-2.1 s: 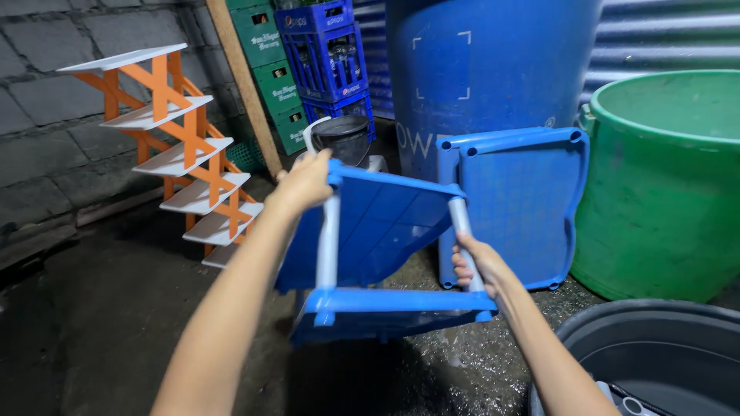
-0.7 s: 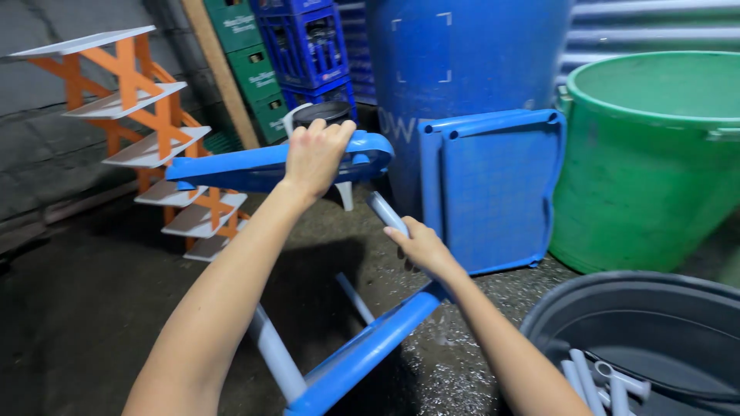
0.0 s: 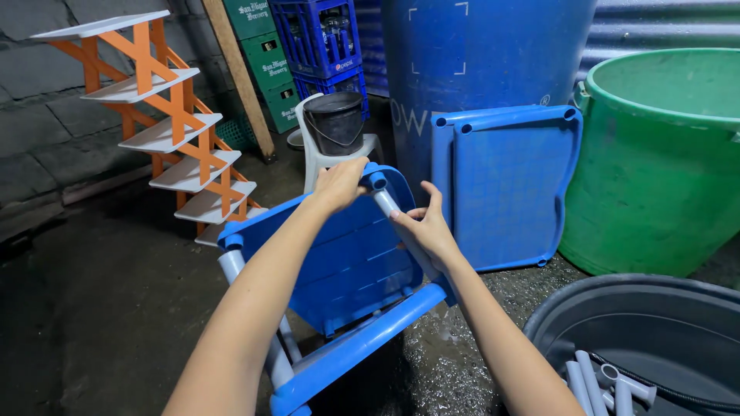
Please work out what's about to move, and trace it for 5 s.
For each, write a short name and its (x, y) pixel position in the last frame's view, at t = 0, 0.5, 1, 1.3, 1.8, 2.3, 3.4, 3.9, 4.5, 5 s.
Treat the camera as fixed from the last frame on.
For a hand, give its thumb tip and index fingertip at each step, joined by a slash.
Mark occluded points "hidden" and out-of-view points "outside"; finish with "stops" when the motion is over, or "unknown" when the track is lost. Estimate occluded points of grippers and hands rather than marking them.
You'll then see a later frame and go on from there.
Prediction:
blue plastic shelf tray: (341, 254) (323, 241) (367, 213) (462, 211) (566, 179) (536, 191) (529, 195) stops
blue plastic shelf tray: (361, 347) (371, 317) (345, 306) (349, 288) (405, 267) (403, 255) (371, 256) (327, 268) (335, 233) (336, 232)
grey plastic tube: (405, 233) (413, 239) (400, 209) (404, 190) (465, 162) (458, 144) (432, 179) (387, 235) (382, 279) (383, 272)
grey plastic tube: (254, 318) (257, 278) (254, 253) (256, 230) (327, 193) (333, 181) (330, 149) (386, 165) (456, 220) (455, 224)
grey plastic tube: (289, 339) (287, 306) hidden hidden hidden hidden hidden (353, 290) (342, 287) (336, 288)
grey plastic tube: hidden hidden hidden hidden hidden hidden (430, 291) (349, 369) (265, 308) (259, 297)
left hand: (364, 191)/(366, 165) (401, 223)/(387, 203) (395, 267)/(402, 250) (386, 243)/(395, 228) (431, 214)/(443, 198) (431, 208)/(440, 191) (382, 210)/(397, 206) (326, 229)/(334, 208) (350, 225)/(358, 193) (354, 219)/(361, 196)
right hand: (393, 214)/(421, 183) (391, 183)/(397, 173) (431, 195)/(433, 178) (517, 186)/(523, 167) (559, 173)/(570, 170) (463, 167)/(492, 163) (426, 217)/(413, 188) (364, 243)/(370, 224) (368, 256)/(370, 252) (370, 242)/(378, 240)

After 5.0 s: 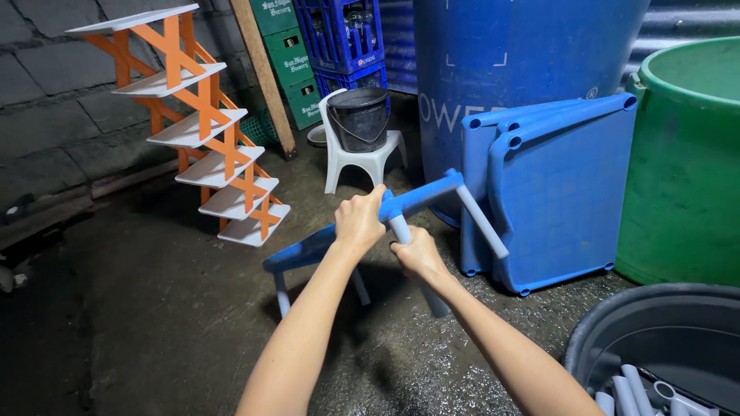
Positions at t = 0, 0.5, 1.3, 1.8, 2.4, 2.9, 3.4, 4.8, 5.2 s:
blue plastic shelf tray: (358, 229) (376, 221) (357, 224) (460, 232) (456, 250) (432, 245) (441, 236) (437, 244) (458, 248)
grey plastic tube: (419, 266) (414, 272) (463, 273) (653, 339) (685, 394) stops
grey plastic tube: (481, 221) (495, 246) (469, 193) (617, 204) (576, 224) (538, 233) (587, 212) (673, 351) (649, 412)
grey plastic tube: (360, 285) (362, 278) (366, 284) (507, 317) (514, 337) (502, 330) (514, 321) (526, 332) (579, 364)
grey plastic tube: (282, 295) (286, 278) (368, 320) (425, 350) (426, 363) (416, 364) (432, 368) (440, 361) (475, 367)
left hand: (377, 216)/(384, 193) (385, 206)/(393, 187) (370, 199)/(370, 176) (413, 207)/(417, 176) (451, 233)/(430, 173) (487, 215)/(481, 182) (515, 204)/(510, 174) (507, 214)/(497, 186) (478, 211)/(468, 180)
right hand: (392, 240)/(400, 237) (392, 248)/(394, 249) (440, 274)/(449, 253) (624, 308)/(649, 304) (571, 227)/(562, 235) (522, 248)/(528, 246) (584, 242)/(599, 219) (649, 347)/(667, 338) (594, 317)/(600, 312)

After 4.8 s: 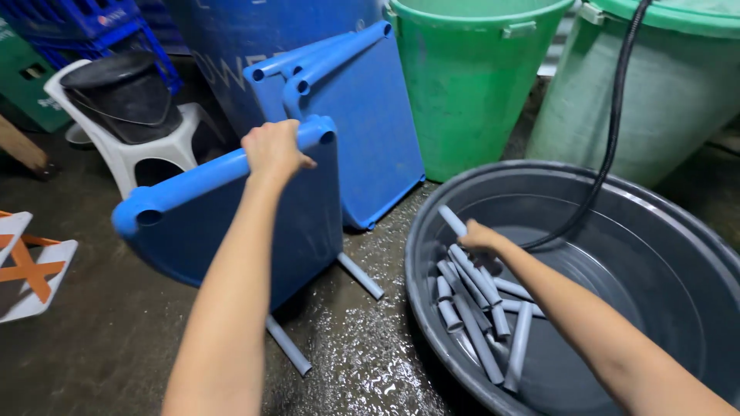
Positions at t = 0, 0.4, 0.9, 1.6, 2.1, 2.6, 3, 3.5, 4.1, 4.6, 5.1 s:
blue plastic shelf tray: (249, 225) (261, 226) (214, 247) (136, 320) (130, 327) (137, 336) (140, 343) (170, 325) (189, 237) (191, 251) (204, 243)
grey plastic tube: (468, 237) (465, 287) hidden hidden hidden hidden hidden hidden hidden hidden hidden
grey plastic tube: (361, 276) (398, 292) (382, 246) (295, 249) (304, 249) (311, 245) (337, 249) (456, 275) hidden hidden hidden
grey plastic tube: (288, 346) (313, 342) (308, 318) (286, 281) (298, 297) (302, 293) (309, 286) (318, 276) (355, 192) (303, 219) (306, 223)
left hand: (312, 168)/(294, 141) (267, 178)/(247, 145) (138, 222)/(108, 201) (240, 263)/(213, 225) (255, 243)/(231, 233) (260, 242)/(236, 235) (266, 241)/(243, 233) (264, 236)/(243, 226) (165, 193)/(150, 171) (249, 202)/(233, 156) (239, 193)/(242, 179)
right hand: (456, 240)/(465, 228) (418, 232)/(422, 225) (364, 247)/(374, 237) (276, 254)/(278, 246) (281, 241)/(285, 242) (290, 225)/(292, 240) (324, 244)/(327, 236) (434, 243)/(448, 231) (347, 191)/(350, 201) (290, 228)/(295, 224) (296, 232)/(299, 222)

